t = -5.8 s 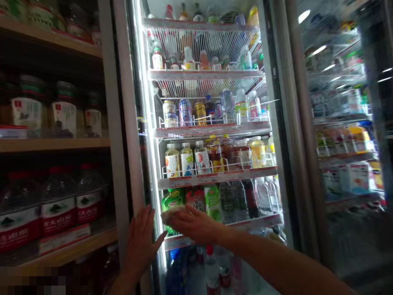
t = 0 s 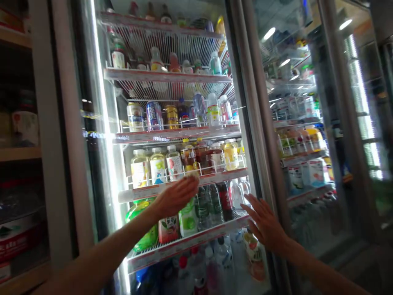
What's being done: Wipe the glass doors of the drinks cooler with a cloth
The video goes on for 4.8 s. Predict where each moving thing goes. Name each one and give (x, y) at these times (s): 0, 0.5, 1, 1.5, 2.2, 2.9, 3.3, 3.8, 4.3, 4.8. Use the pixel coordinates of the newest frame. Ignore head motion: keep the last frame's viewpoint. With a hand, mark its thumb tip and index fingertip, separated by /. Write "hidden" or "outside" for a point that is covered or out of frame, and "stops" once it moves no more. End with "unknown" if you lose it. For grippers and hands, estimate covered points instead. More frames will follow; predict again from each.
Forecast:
small beige cleaning cloth: (192, 179) (199, 150) (237, 169) (254, 206) (211, 191) (127, 157) (117, 172) (151, 205) (163, 205) (145, 165)
left hand: (187, 196)/(198, 189) (205, 175)/(211, 164) (236, 189)/(242, 181) (252, 214)/(255, 209) (207, 202)/(215, 193) (144, 183)/(148, 168) (135, 199)/(140, 185) (145, 222)/(159, 212) (155, 222)/(170, 213) (158, 195)/(165, 182)
right hand: (251, 217)/(241, 205) (269, 222)/(257, 208) (278, 218)/(269, 201) (280, 209)/(275, 190) (242, 204)/(233, 188) (202, 200)/(195, 186) (203, 202)/(195, 186) (205, 205)/(196, 193) (212, 210)/(201, 198) (213, 213)/(202, 201)

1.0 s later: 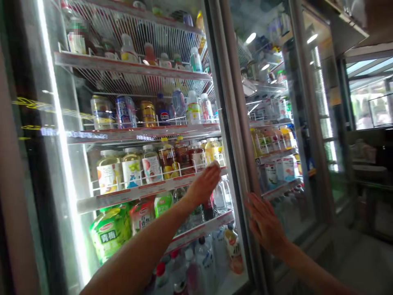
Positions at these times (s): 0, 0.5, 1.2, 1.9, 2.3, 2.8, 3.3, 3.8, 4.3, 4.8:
small beige cleaning cloth: (214, 169) (231, 205) (187, 194) (80, 161) (67, 180) (114, 216) (130, 214) (107, 170) (151, 203) (146, 194)
left hand: (212, 189)/(219, 181) (228, 213)/(231, 208) (182, 205)/(191, 196) (105, 190)/(109, 173) (94, 211)/(98, 194) (106, 236)/(123, 223) (120, 234)/(138, 223) (124, 203)/(132, 188) (144, 219)/(156, 207) (140, 212)/(154, 201)
right hand: (251, 216)/(242, 200) (252, 206)/(247, 189) (216, 205)/(208, 190) (177, 204)/(169, 189) (178, 205)/(169, 190) (180, 209)/(171, 197) (188, 213)/(176, 202) (189, 217)/(177, 204) (196, 214)/(185, 203) (196, 215)/(184, 204)

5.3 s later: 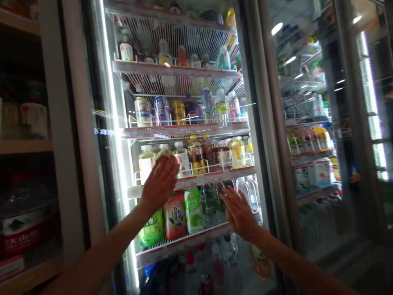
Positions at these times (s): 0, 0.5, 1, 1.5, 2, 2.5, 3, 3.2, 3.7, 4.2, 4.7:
small beige cleaning cloth: (166, 159) (172, 182) (240, 165) (235, 168) (219, 175) (217, 188) (207, 202) (226, 200) (233, 206) (251, 211) (251, 217)
left hand: (178, 185)/(185, 172) (166, 207)/(161, 188) (158, 205)/(151, 189) (158, 205)/(151, 188) (159, 204)/(154, 190) (163, 215)/(160, 201) (166, 222)/(164, 208) (170, 237)/(175, 224) (170, 240)/(174, 226) (172, 244)/(174, 230) (172, 248)/(174, 233)
right hand: (230, 209)/(219, 196) (168, 201)/(166, 184) (233, 179)/(235, 164) (229, 184)/(230, 168) (216, 193)/(215, 176) (217, 204)/(213, 188) (212, 218)/(205, 203) (228, 217)/(221, 203) (233, 223)/(227, 208) (242, 226)/(243, 212) (244, 232)/(242, 217)

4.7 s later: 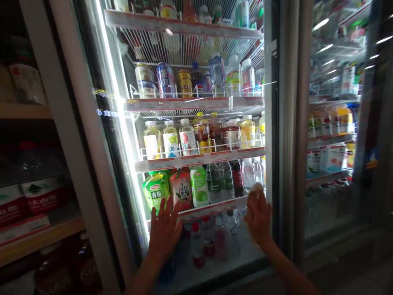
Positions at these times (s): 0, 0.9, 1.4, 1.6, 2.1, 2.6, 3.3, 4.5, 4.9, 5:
small beige cleaning cloth: (256, 193) (266, 135) (229, 129) (215, 127) (155, 81) (122, 86) (164, 126) (247, 80) (220, 92) (217, 103)
left hand: (179, 216)/(181, 202) (152, 202)/(145, 187) (155, 182)/(140, 166) (151, 184)/(140, 166) (129, 181)/(117, 162) (104, 194)/(89, 173) (148, 160)/(142, 142) (152, 122)/(139, 101) (156, 133)/(145, 115) (156, 137)/(146, 118)
right hand: (247, 206)/(248, 193) (249, 152)/(254, 136) (232, 147)/(228, 130) (214, 146)/(206, 130) (161, 110)/(149, 86) (137, 120)/(116, 100) (182, 142)/(166, 132) (232, 102)/(228, 88) (215, 119)/(207, 103) (216, 126)/(210, 110)

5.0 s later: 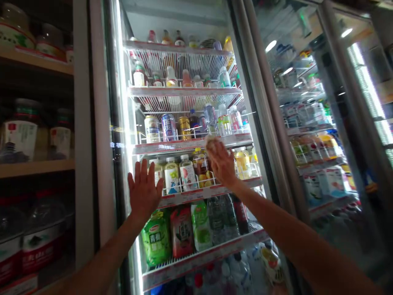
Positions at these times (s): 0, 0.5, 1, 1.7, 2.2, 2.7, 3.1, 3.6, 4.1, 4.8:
small beige cleaning cloth: (212, 145) (212, 188) (269, 170) (250, 173) (200, 223) (276, 238) (220, 261) outside (135, 238) (198, 186)
left hand: (161, 179)/(153, 163) (169, 204)/(167, 188) (178, 216)/(173, 202) (182, 231)/(182, 217) (186, 241)/(186, 226) (190, 267)/(193, 249) (189, 284)/(193, 262) outside outside (155, 224)/(148, 206)
right hand: (213, 164)/(207, 151) (227, 192)/(217, 180) (258, 187)/(258, 174) (243, 197)/(237, 182) (215, 233)/(200, 223) (270, 244)/(268, 226) (236, 262)/(219, 254) outside (152, 272)/(133, 261) (204, 210)/(193, 197)

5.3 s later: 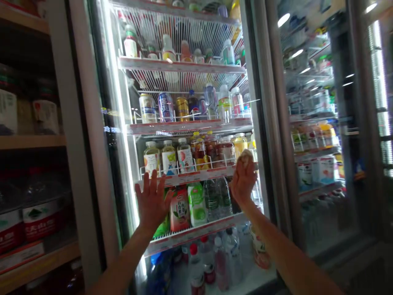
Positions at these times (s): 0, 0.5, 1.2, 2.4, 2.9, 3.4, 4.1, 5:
small beige cleaning cloth: (246, 158) (230, 168) (241, 140) (191, 138) (186, 140) (116, 123) (155, 133) (239, 145)
right hand: (233, 175)/(235, 161) (233, 180)/(229, 167) (234, 153)/(234, 141) (197, 151)/(191, 137) (187, 178)/(182, 159) (211, 164)/(209, 150) (223, 162)/(221, 148) (274, 177)/(270, 162)

